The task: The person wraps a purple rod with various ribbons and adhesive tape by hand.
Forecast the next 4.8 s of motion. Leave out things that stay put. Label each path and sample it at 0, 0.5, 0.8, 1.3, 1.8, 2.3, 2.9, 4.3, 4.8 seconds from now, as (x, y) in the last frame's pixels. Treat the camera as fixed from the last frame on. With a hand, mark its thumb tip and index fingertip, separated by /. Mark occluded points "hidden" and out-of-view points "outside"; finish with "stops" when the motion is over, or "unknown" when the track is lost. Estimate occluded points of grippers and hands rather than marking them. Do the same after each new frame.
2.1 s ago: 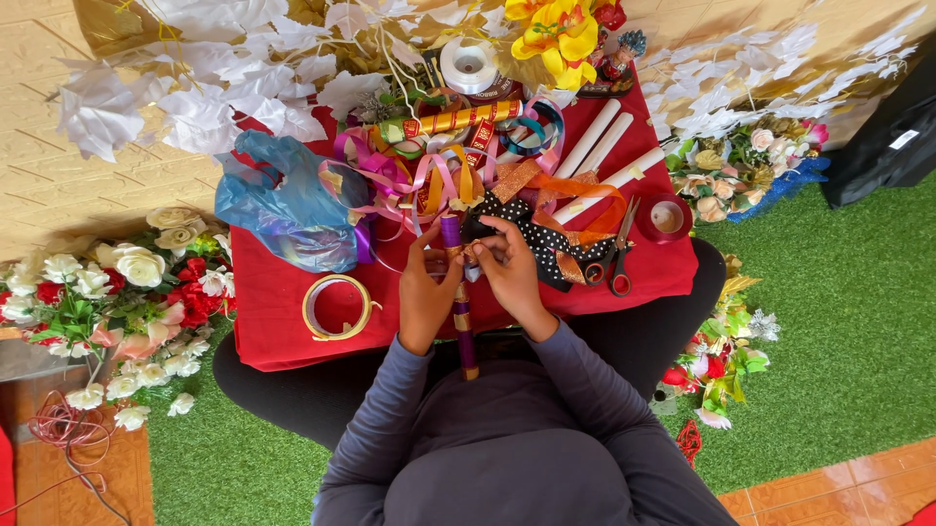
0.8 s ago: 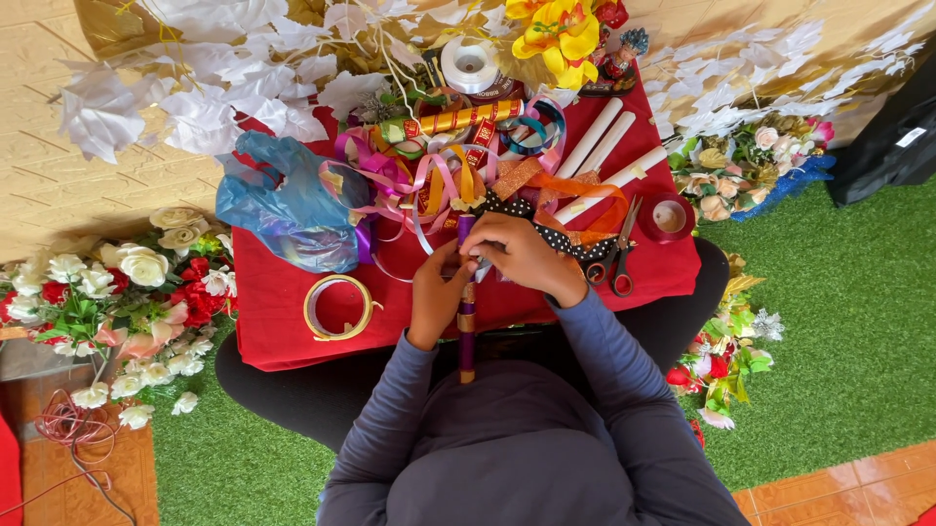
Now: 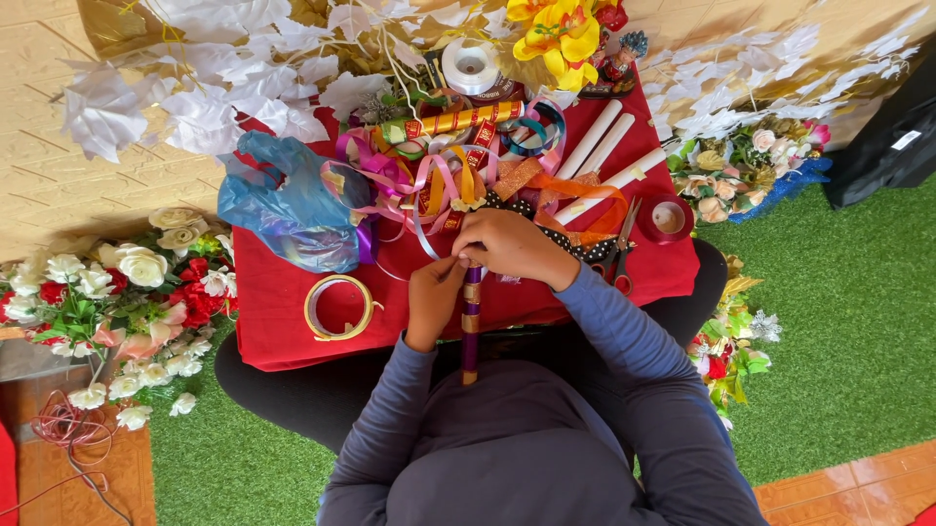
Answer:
left hand: (466, 261)/(468, 259) (474, 266)/(468, 250) (477, 273)/(473, 259) (475, 278)/(474, 264) (471, 283)/(470, 269) (460, 285)/(464, 269) (459, 290)/(461, 271) (472, 297)/(468, 274) (476, 297)/(469, 274)
right hand: (461, 256)/(463, 260) (466, 231)/(462, 216) (468, 235)/(453, 222) (470, 240)/(451, 227) (507, 202)/(493, 183) (601, 161)/(596, 152) (583, 213)/(577, 205) (481, 296)/(480, 287) (482, 293)/(481, 284)

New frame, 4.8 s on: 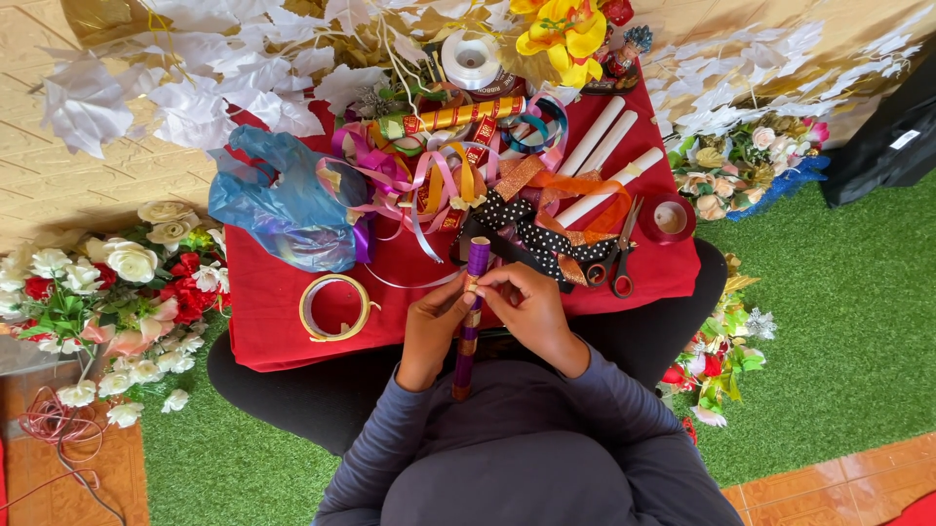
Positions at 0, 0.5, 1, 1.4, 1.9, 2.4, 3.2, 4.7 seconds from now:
purple rod with glitter bands: (469, 317) (473, 320) (473, 323) (472, 323) (467, 322) (438, 283) (507, 238) (479, 230)
left hand: (474, 293)/(467, 270) (476, 298)/(470, 275) (475, 293)/(477, 280) (471, 288)/(478, 279) (470, 283)/(477, 277) (404, 244)/(429, 235) (453, 299)/(488, 301) (479, 317)/(485, 302)
right hand: (480, 289)/(480, 280) (481, 295)/(495, 238) (478, 306)/(487, 221) (485, 308)/(489, 214) (479, 297)/(491, 212) (474, 299)/(459, 299) (500, 253)/(502, 236) (505, 248)/(509, 223)

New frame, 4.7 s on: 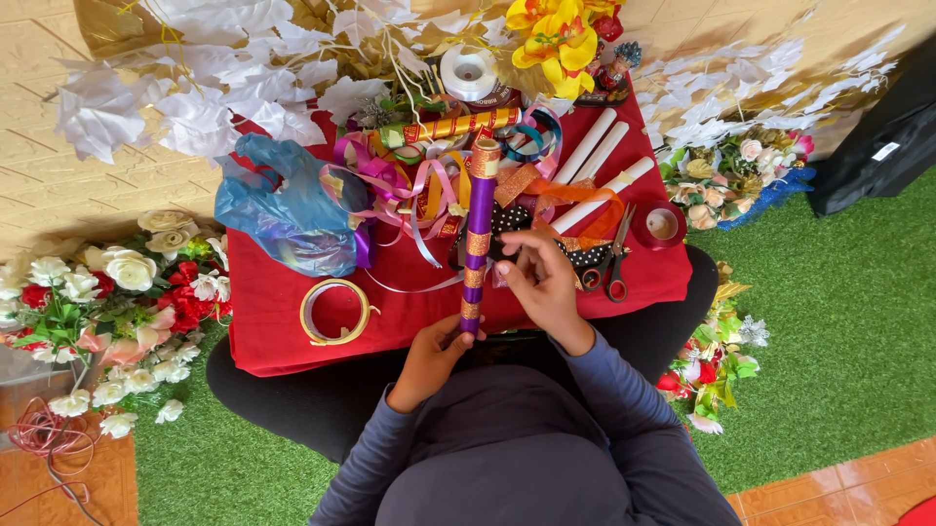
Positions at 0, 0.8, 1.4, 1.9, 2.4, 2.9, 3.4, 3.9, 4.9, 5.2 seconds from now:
purple rod with glitter bands: (477, 244) (454, 230) (504, 154) (463, 127) (467, 130) (490, 146) stops
sheer orange ribbon: (584, 196) (584, 196) (584, 196) (584, 196) (584, 196) (584, 196) (584, 196) (563, 191) (553, 192) (543, 203)
left hand: (477, 330)/(483, 314) (473, 322)/(478, 304) (457, 301)/(451, 267) (425, 288)/(419, 260) (424, 289)/(420, 264) (436, 297)/(430, 269) (444, 300)/(438, 273) stops
right hand: (503, 262)/(506, 237) (462, 313)/(468, 274) (540, 231)/(541, 200) (554, 142)/(548, 124) (547, 138)/(536, 116) (619, 140)/(617, 112) (619, 205)/(625, 184) (580, 236)/(573, 231) (573, 201)/(572, 197) (565, 213)/(558, 209)

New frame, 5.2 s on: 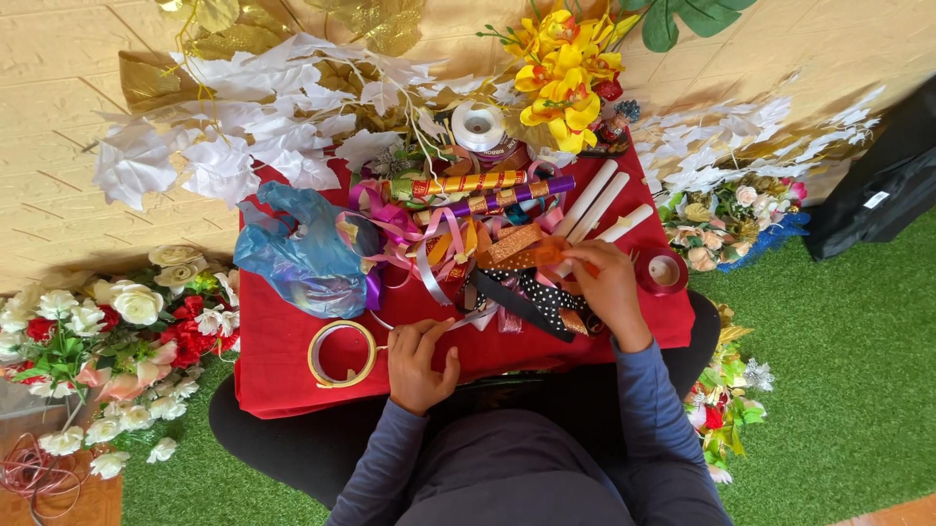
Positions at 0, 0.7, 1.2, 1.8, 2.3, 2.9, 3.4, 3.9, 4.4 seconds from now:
sheer orange ribbon: (550, 256) (514, 287) (515, 295) (481, 299) (481, 299) (481, 299) (467, 272) (452, 354) hidden
black polka-dot ribbon: (529, 286) (529, 286) (524, 287) (502, 287) (510, 291) (510, 291) (499, 287) (456, 275) (451, 280)
long copper glitter ribbon: (515, 244) (515, 244) (515, 244) (515, 244) (515, 244) (515, 244) (508, 238) (482, 203) (472, 198)
short copper glitter ribbon: hidden (551, 270) (555, 277) hidden hidden hidden (582, 282) stops
light pink satin ribbon: (550, 221) (550, 221) (550, 221) (514, 282) (527, 284) (527, 284) (518, 263) (487, 237) (497, 257)
red and black scissors: (611, 295) (611, 295) (611, 295) (579, 289) (573, 298) (582, 286) (593, 289) stops
left hand: (454, 347)/(452, 320) (454, 346)/(452, 320) (455, 347)/(453, 321) (459, 344)/(456, 316) (461, 343)/(459, 311) (497, 345)/(499, 319) (502, 314)/(500, 301) (431, 276)/(432, 271) (462, 327)/(455, 297)
right hand: (568, 260)/(562, 257) (544, 327)/(558, 273) (545, 321)/(541, 301) (506, 322)/(513, 290) (622, 278)/(629, 262) (555, 320)/(557, 291) (577, 322)/(574, 303) stops

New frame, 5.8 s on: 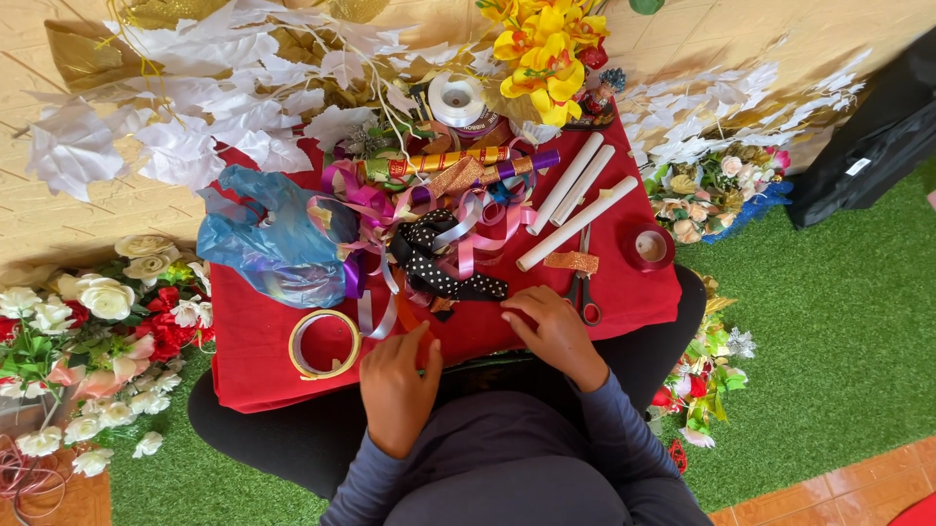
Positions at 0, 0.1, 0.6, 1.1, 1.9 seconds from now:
silvery white satin ribbon: (380, 310) (380, 310) (379, 299) (392, 285) (346, 299)
left hand: (434, 341)/(425, 326) (415, 335)/(394, 312) (380, 326)/(368, 324) (393, 325)/(384, 301) (296, 336)/(268, 316)
right hand: (504, 315)/(502, 305) (503, 318)/(501, 307) (500, 327)/(497, 318) (460, 385)/(452, 375) (530, 299)/(524, 287)

